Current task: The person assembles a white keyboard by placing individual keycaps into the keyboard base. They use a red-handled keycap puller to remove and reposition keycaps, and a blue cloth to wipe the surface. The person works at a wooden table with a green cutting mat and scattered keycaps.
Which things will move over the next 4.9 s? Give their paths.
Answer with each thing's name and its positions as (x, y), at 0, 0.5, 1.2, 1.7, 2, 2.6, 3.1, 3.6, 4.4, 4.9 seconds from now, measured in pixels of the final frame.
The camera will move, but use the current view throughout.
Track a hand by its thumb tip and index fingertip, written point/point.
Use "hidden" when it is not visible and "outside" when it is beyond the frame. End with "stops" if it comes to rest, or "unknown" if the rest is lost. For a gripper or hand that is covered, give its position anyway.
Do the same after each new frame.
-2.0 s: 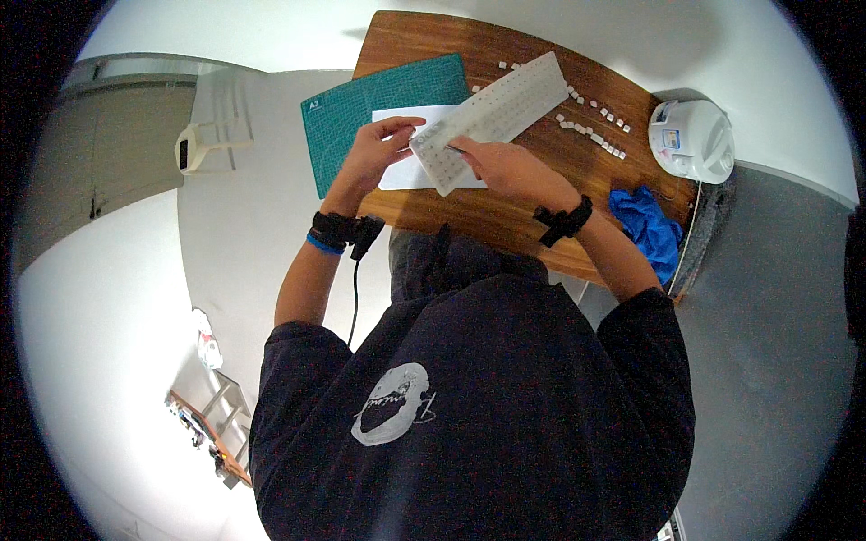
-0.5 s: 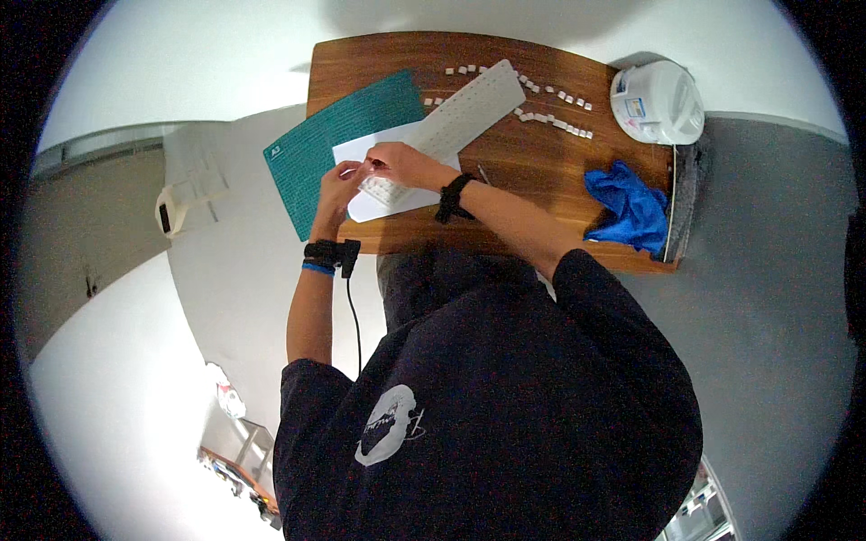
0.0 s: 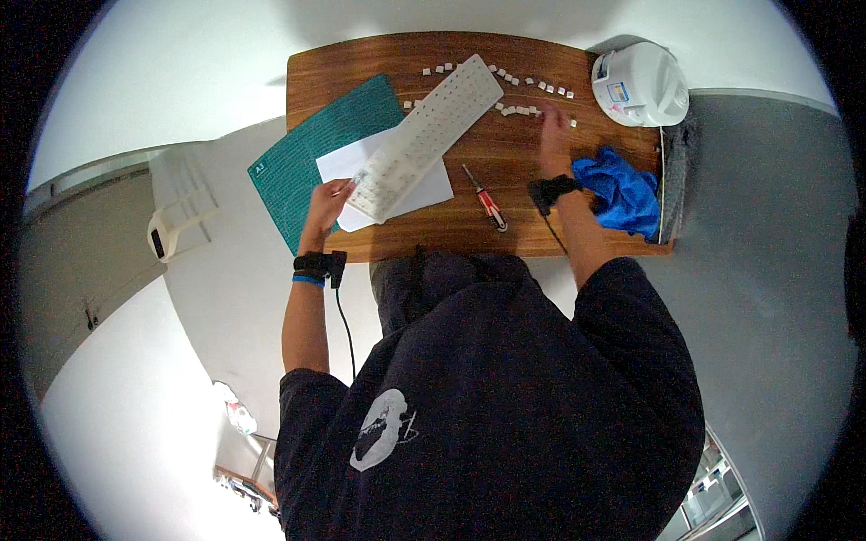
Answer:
white keyboard: (426, 135) (400, 130) (392, 140) (400, 188) (400, 192) (398, 184) (400, 173) (392, 175) (393, 192) (398, 186)
red-handled screwdriver: (487, 202) (487, 202) (487, 202) (487, 202) (487, 202) (487, 202) (490, 200) (235, 292) (289, 220) (319, 193)
left hand: (354, 187)/(353, 181) (318, 172)/(329, 170) (297, 187)/(308, 182) (310, 202)/(321, 202) (315, 202)/(325, 200) (323, 201)/(328, 192) (333, 184)/(337, 170) (331, 179)/(339, 168) (348, 180)/(353, 172) (348, 171)/(353, 163)
right hand: (544, 111)/(546, 108) (577, 124)/(584, 122) (560, 111)/(569, 99) (492, 95)/(479, 86) (492, 96)/(488, 90) (498, 169)/(508, 158) (524, 173)/(530, 162) (370, 186)/(375, 178) (364, 178)/(373, 175) (371, 172)/(378, 168)

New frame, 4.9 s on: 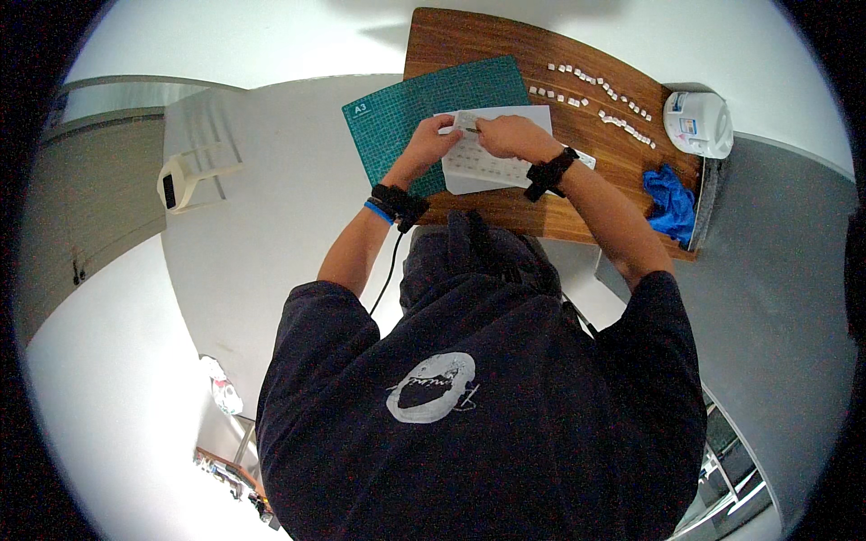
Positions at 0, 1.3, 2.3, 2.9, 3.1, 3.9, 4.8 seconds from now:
white keyboard: (511, 160) (503, 181) (538, 182) (557, 177) (552, 178) (551, 161) (549, 156)
red-handled screwdriver: (480, 131) (504, 124) (504, 124) (504, 124) (504, 124) (546, 103) (536, 131)
left hand: (463, 132)/(465, 126) (438, 179)/(439, 169) (464, 158)/(460, 156) (488, 143)/(486, 141) (484, 154)/(476, 143) (497, 126)/(499, 137) (496, 117)/(502, 120)
right hand: (486, 139)/(489, 138) (481, 153)/(469, 143) (648, 158)/(654, 159) (654, 148)/(662, 139) (616, 138)/(615, 126) (559, 116)/(564, 103) (544, 136)/(546, 131)

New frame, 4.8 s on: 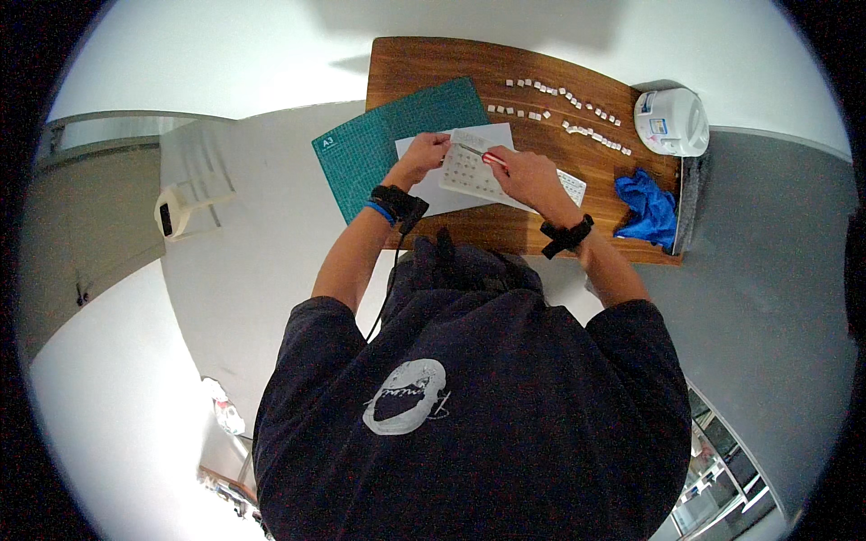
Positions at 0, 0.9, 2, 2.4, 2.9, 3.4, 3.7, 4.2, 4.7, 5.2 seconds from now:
white keyboard: (509, 176) (504, 182) (510, 182) (514, 182) (504, 187) (511, 196) (514, 201) (509, 201) (515, 199) (517, 201)
red-handled screwdriver: (487, 157) (467, 158) (461, 164) (467, 162) (490, 137) (478, 130) (486, 140) (485, 123) (505, 108) (505, 108)
small white keycap: hidden hidden hidden hidden hidden (423, 160) (418, 158) (535, 157) (623, 166) (623, 166)
left hand: (452, 143)/(460, 145) (440, 156)/(438, 165) (444, 156)/(448, 157) (452, 155)/(455, 155) (440, 170)/(436, 158) (453, 190)/(449, 173) (453, 194)/(444, 171) (442, 189)/(435, 187) (447, 183)/(444, 186) (452, 197)/(444, 187)
right hand: (493, 162)/(496, 156) (477, 167)/(473, 158) (454, 168)/(453, 164) (463, 162)/(476, 161) (495, 141)/(497, 131) (480, 140)/(475, 127) (432, 161)/(420, 164) (500, 136)/(494, 128) (619, 165)/(626, 165) (619, 163)/(625, 165)

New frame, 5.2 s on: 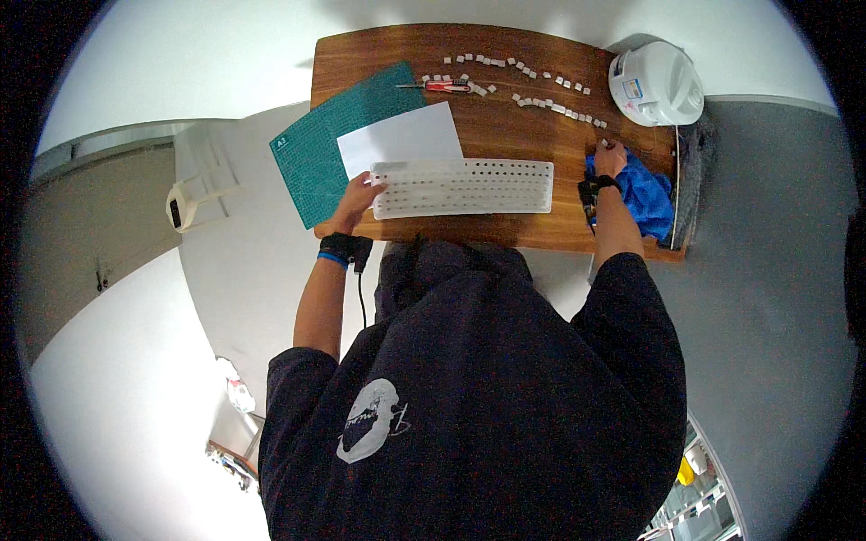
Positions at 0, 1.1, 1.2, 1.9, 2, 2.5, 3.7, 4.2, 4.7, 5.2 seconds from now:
white keyboard: (463, 187) (445, 181) (444, 179) (429, 181) (422, 176) (317, 171) (471, 148) (473, 148) (461, 152) (462, 143)
red-handled screwdriver: (438, 87) (432, 87) (431, 86) (454, 106) (468, 103) (507, 139) (574, 149) (589, 148) (568, 151) (571, 164)
left hand: (387, 187)/(383, 177) (377, 176)/(378, 168) (377, 176)/(377, 168) (364, 181)/(361, 170) (356, 175)/(353, 166) (268, 181)/(255, 167) (399, 152)/(390, 127) (380, 141)/(380, 138) (365, 144)/(376, 147) (360, 134)/(373, 137)
right hand: (600, 141)/(609, 143) (455, 105)/(442, 87) (450, 102)/(437, 86) (461, 108)/(462, 93) (472, 108)/(476, 91) (501, 148)/(513, 139) (552, 150)/(556, 154) (570, 141)/(576, 152) (554, 146)/(563, 151) (542, 165)/(550, 167)

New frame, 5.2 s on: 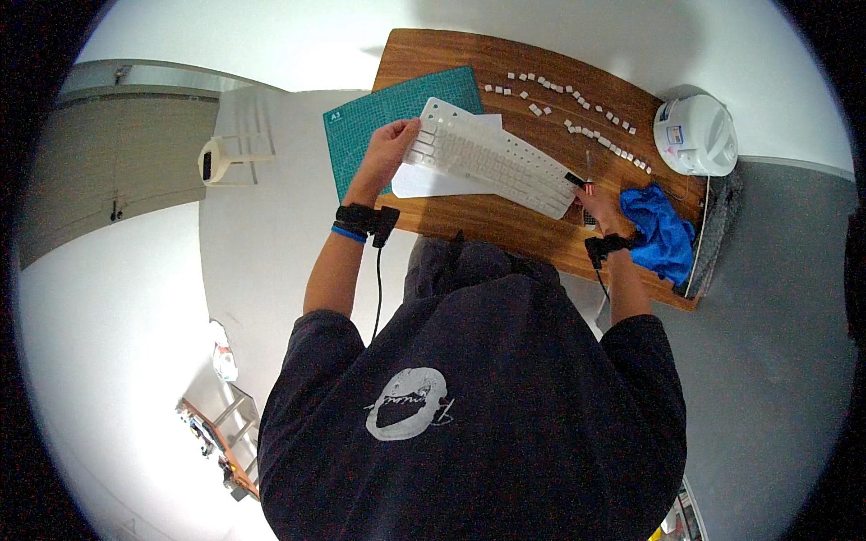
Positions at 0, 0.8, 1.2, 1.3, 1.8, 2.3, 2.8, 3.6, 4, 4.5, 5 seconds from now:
white keyboard: (492, 156) (424, 144) (454, 113) (456, 131) (477, 155) (456, 161) (455, 172) (455, 180) stops
red-handled screwdriver: (589, 192) (550, 177) (544, 153) (545, 154) (575, 168) (570, 176) (552, 168) (542, 162) (544, 158) (533, 156) (531, 159)
left hand: (405, 126)/(414, 132) (387, 107)/(392, 116) (473, 130)/(450, 120) (512, 146)/(490, 127) (524, 167)/(525, 122) (523, 170)/(522, 149) stops
right hand: (561, 190)/(568, 193) (534, 175)/(530, 178) (525, 146)/(514, 156) (530, 141)/(516, 155) (563, 147)/(544, 156) (562, 188)/(564, 173) (548, 191)/(546, 182) (546, 189)/(545, 183) (544, 180)/(544, 176) (540, 185)/(538, 178) (536, 186)/(538, 183)

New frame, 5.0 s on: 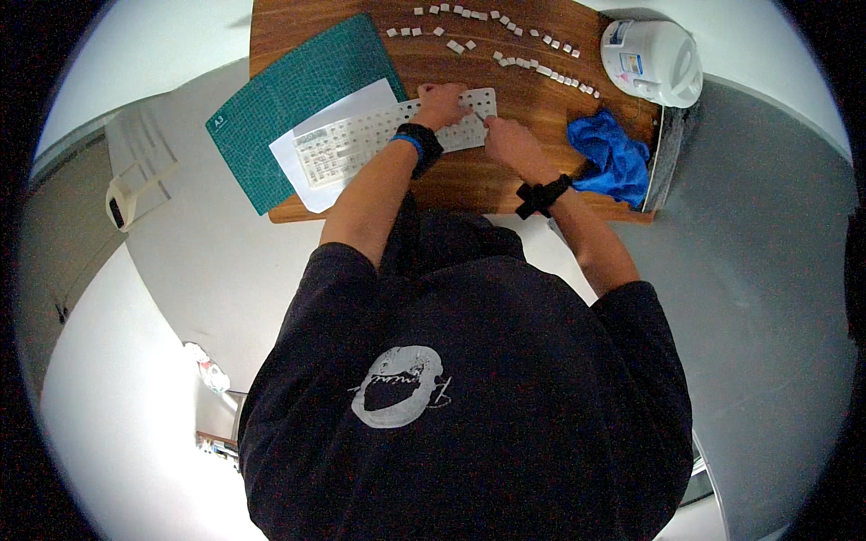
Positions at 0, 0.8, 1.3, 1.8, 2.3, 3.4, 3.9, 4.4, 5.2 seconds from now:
white keyboard: (396, 137) (397, 135) (392, 139) (388, 136) (391, 141) (391, 139) (410, 149) (416, 165) (433, 188)
red-handled screwdriver: (489, 126) (491, 123) (495, 129) (519, 113) (525, 120) stops
wide white keycap: hidden (560, 110) (560, 110) (560, 110) (557, 104) (419, 63) (406, 69) stops
small white keycap: hidden hidden hidden hidden (490, 87) (490, 87) hidden hidden (433, 77)
left hand: (470, 110)/(463, 90) (474, 116)/(468, 92) (460, 110)/(454, 92) (454, 112)/(448, 90) (456, 127)/(451, 105) (443, 94)/(436, 94) (429, 107)/(425, 109) (436, 127)/(431, 122) (409, 155)/(417, 156)
right hand: (490, 136)/(493, 130) (491, 129)/(489, 129) (495, 132)/(494, 125) (518, 121)/(526, 110) (547, 104)/(554, 98) (416, 68)/(413, 57) (434, 72)/(437, 55) (443, 70)/(445, 64) (430, 75)/(429, 70)

